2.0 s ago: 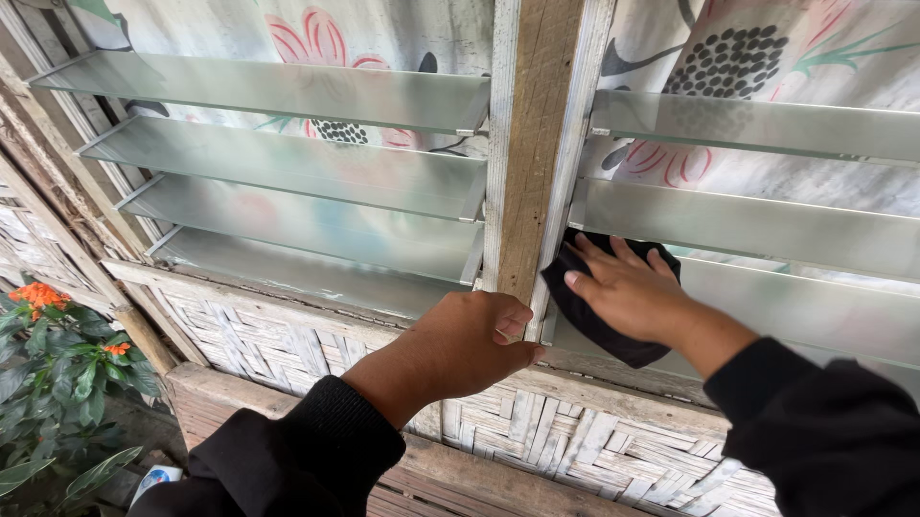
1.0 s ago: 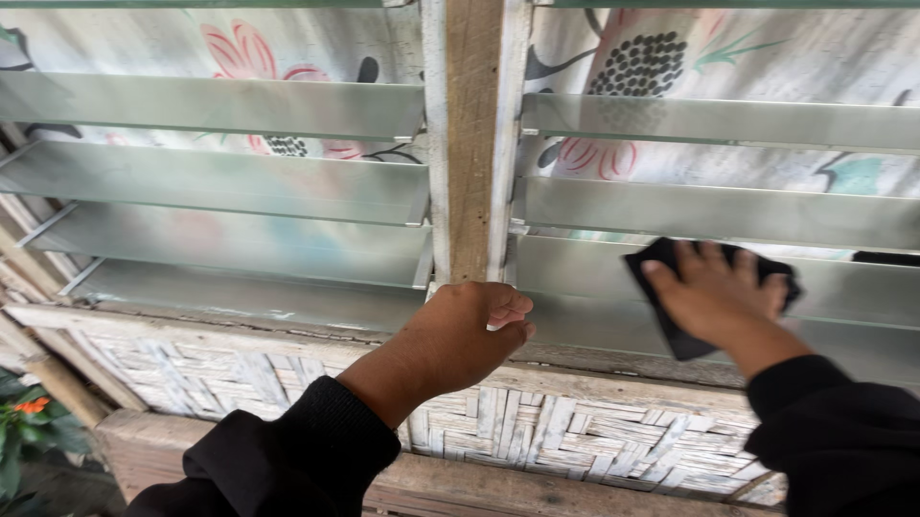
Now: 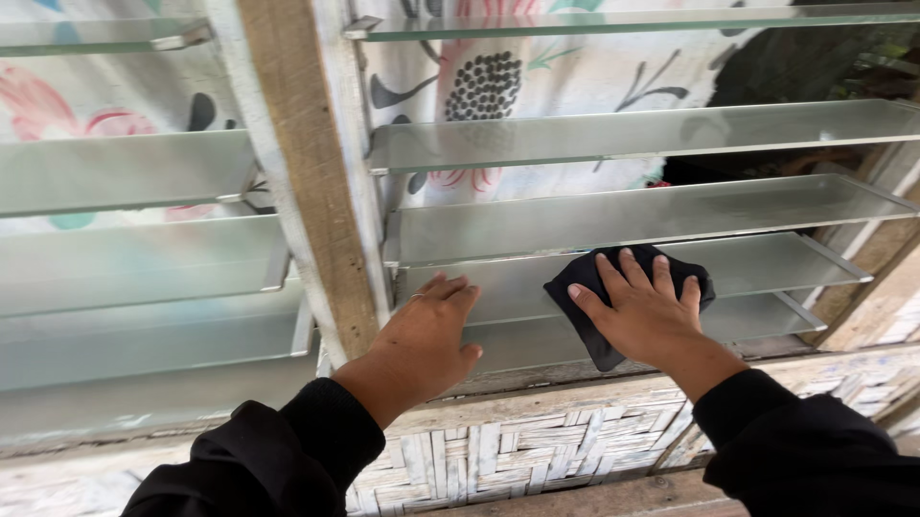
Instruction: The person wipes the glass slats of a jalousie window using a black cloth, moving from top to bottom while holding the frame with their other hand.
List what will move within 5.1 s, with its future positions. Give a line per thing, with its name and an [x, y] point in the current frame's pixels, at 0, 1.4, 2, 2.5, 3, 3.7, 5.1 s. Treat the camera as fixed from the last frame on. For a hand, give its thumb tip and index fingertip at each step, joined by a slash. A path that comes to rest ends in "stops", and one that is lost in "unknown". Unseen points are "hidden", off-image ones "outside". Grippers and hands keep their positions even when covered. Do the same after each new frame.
black cloth: [627, 302] [737, 289] [696, 282] [713, 318] [583, 348] [606, 342] [597, 350]
left hand: [474, 350]/[473, 286] [467, 332]/[472, 288] [470, 332]/[472, 284] [505, 371]/[511, 362] [466, 404]/[466, 373] [500, 386]/[487, 349] [464, 372]/[441, 384]
right hand: [580, 292]/[606, 255] [691, 264]/[712, 240] [650, 262]/[672, 240] [665, 324]/[712, 300] [550, 353]/[551, 316] [567, 362]/[567, 327] [551, 371]/[553, 333]

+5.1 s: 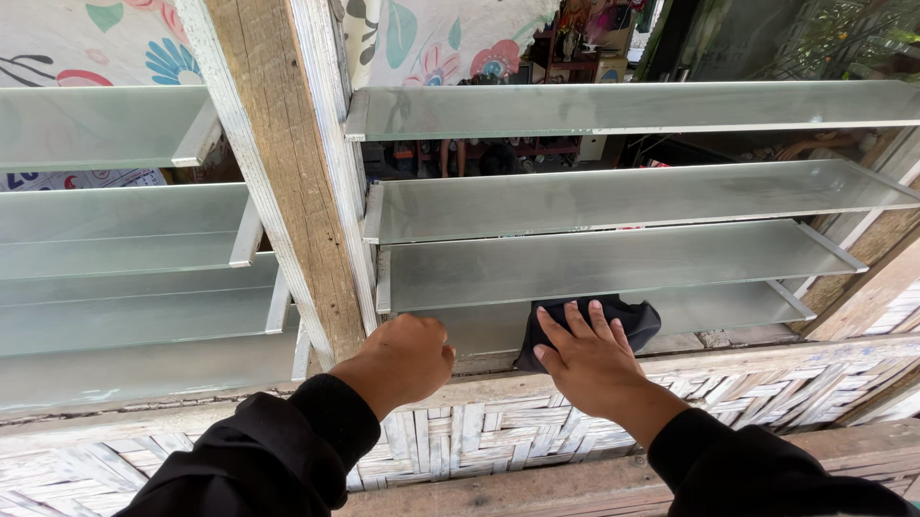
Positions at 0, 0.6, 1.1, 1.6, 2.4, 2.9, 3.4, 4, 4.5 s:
black cloth: [589, 329] [656, 315] [651, 315] [648, 319] [671, 315] [661, 315] [654, 312] [668, 315] [553, 332]
left hand: [451, 348]/[427, 361] [448, 360]/[429, 335] [441, 382]/[428, 334] [449, 361]/[456, 350] [418, 320]/[462, 268] [421, 307]/[458, 247] [424, 303]/[455, 247] [417, 308]/[459, 250] [425, 310]/[460, 254]
right hand: [542, 349]/[545, 312] [600, 347]/[605, 283] [603, 346]/[605, 290] [603, 349]/[601, 283] [594, 326]/[620, 285] [598, 346]/[607, 280] [593, 347]/[605, 275] [635, 307]/[645, 287] [518, 339]/[529, 297]

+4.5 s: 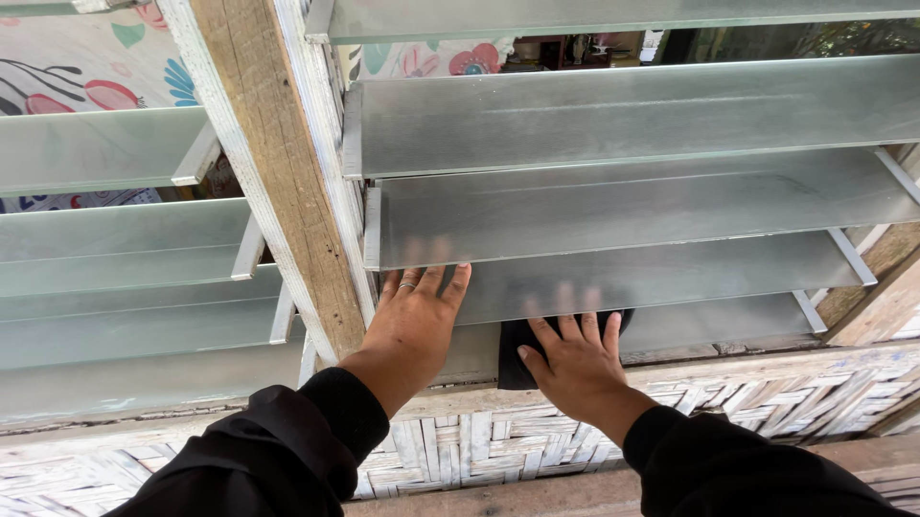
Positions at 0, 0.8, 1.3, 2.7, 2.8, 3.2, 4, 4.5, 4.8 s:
black cloth: [561, 342] [604, 335] [670, 333] [669, 323] [696, 318] [747, 308] [754, 306] [763, 311] [772, 312]
left hand: [425, 321]/[461, 262] [423, 318]/[464, 262] [416, 316]/[453, 259] [493, 324]/[490, 233] [492, 320]/[488, 237] [492, 319]/[486, 250] [493, 315]/[491, 240] stops
right hand: [524, 349]/[536, 304] [556, 342]/[577, 295] [613, 328]/[641, 301] [622, 333]/[638, 288] [647, 320]/[662, 276] [684, 302]/[709, 259] [686, 310]/[713, 263] [720, 321]/[726, 272] [725, 328]/[739, 286]

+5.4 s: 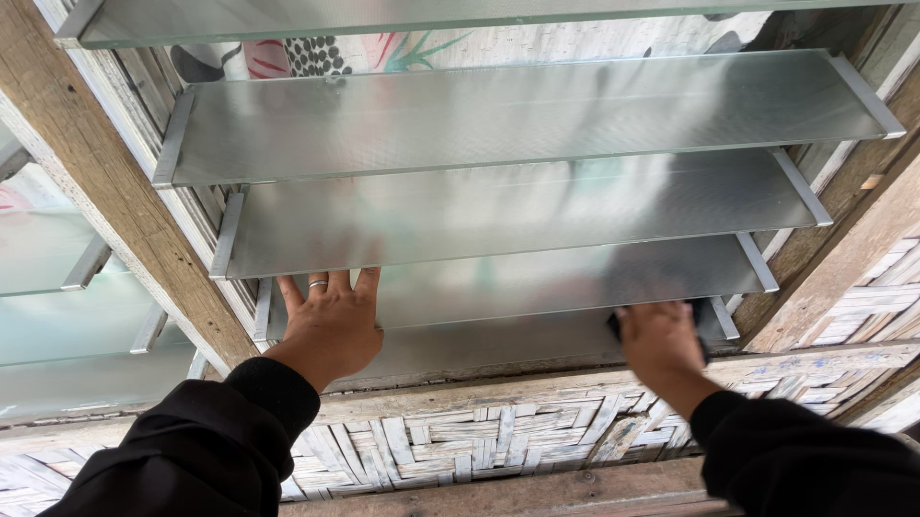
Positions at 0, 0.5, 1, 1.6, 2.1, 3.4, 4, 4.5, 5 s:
black cloth: [657, 319] [658, 308] [546, 329] [688, 328] [673, 327] [700, 312] [581, 319] [626, 323] [442, 346]
left hand: [369, 329]/[371, 248] [373, 328]/[370, 245] [378, 330]/[375, 249] [377, 332]/[374, 251] [375, 329]/[374, 248] [376, 333]/[373, 246] [376, 333]/[375, 251] [368, 358]/[346, 261] [239, 385]/[256, 364]
right hand: [633, 341]/[628, 301] [651, 324]/[650, 308] [552, 379]/[527, 323] [666, 366]/[662, 308] [655, 363]/[647, 306] [672, 338]/[660, 287] [596, 367]/[558, 302] [597, 353]/[586, 295] [425, 393]/[411, 329]

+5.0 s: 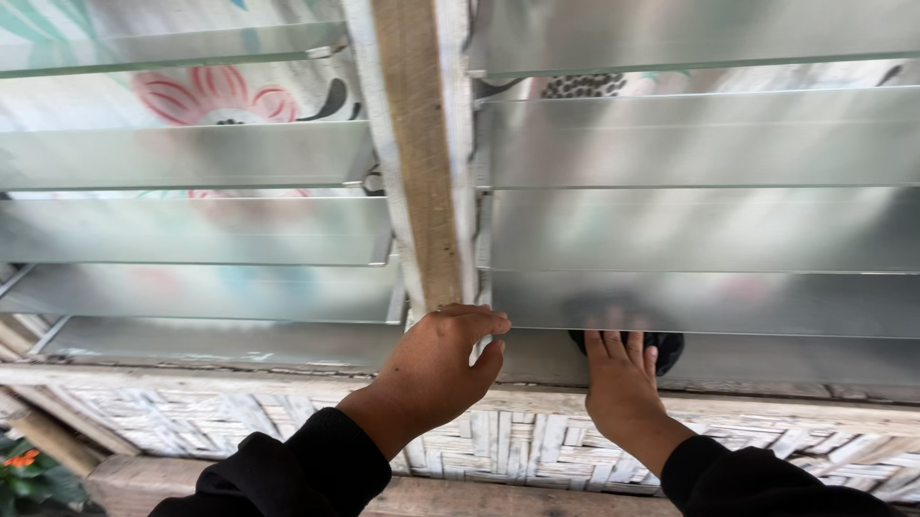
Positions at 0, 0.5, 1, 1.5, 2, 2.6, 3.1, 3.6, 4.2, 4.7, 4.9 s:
black cloth: [625, 339] [533, 325] [620, 327] [520, 347] [742, 367] [674, 367] [798, 409] [567, 312] [522, 309] [526, 298] [530, 313]
left hand: [495, 346]/[500, 331] [414, 358]/[422, 343] [386, 358]/[396, 350] [427, 350]/[433, 342] [468, 349]/[474, 342] [473, 364]/[479, 355] [474, 354]/[471, 344] [462, 333]/[463, 332] [417, 335]/[428, 338] [417, 337]/[427, 337] [403, 328]/[413, 332]
right hand: [605, 382]/[592, 319] [546, 360]/[506, 312] [611, 364]/[586, 310] [531, 395]/[488, 343] [706, 402]/[709, 334] [659, 405]/[648, 341] [791, 411]/[801, 396] [552, 357]/[545, 303] [483, 340]/[480, 288] [472, 302]/[481, 263] [480, 344]/[484, 290]

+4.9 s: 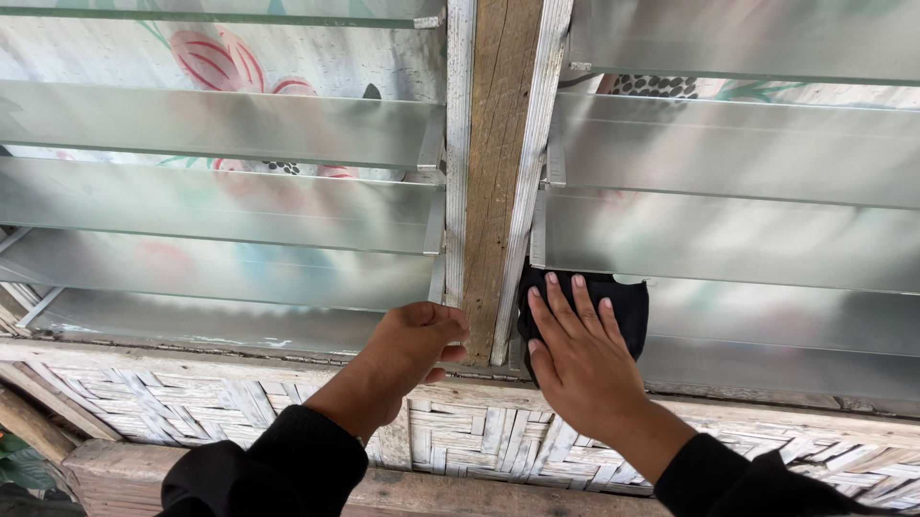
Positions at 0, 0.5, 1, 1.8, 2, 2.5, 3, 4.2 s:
black cloth: [586, 316] [647, 318] [613, 327] [695, 328] [786, 354] [646, 328] [755, 344] outside
left hand: [463, 326]/[466, 330] [504, 330]/[503, 330] [550, 328]/[546, 326] [608, 329]/[611, 323] [595, 329]/[595, 325] [596, 332]/[595, 325] [603, 346]/[614, 325] [669, 355]/[661, 286]
right hand: [534, 346]/[536, 290] [579, 306]/[600, 265] [549, 329]/[561, 276] [623, 333]/[638, 281] [714, 320]/[741, 282] [587, 342]/[593, 290] [676, 304]/[723, 275] [856, 306]/[898, 275]

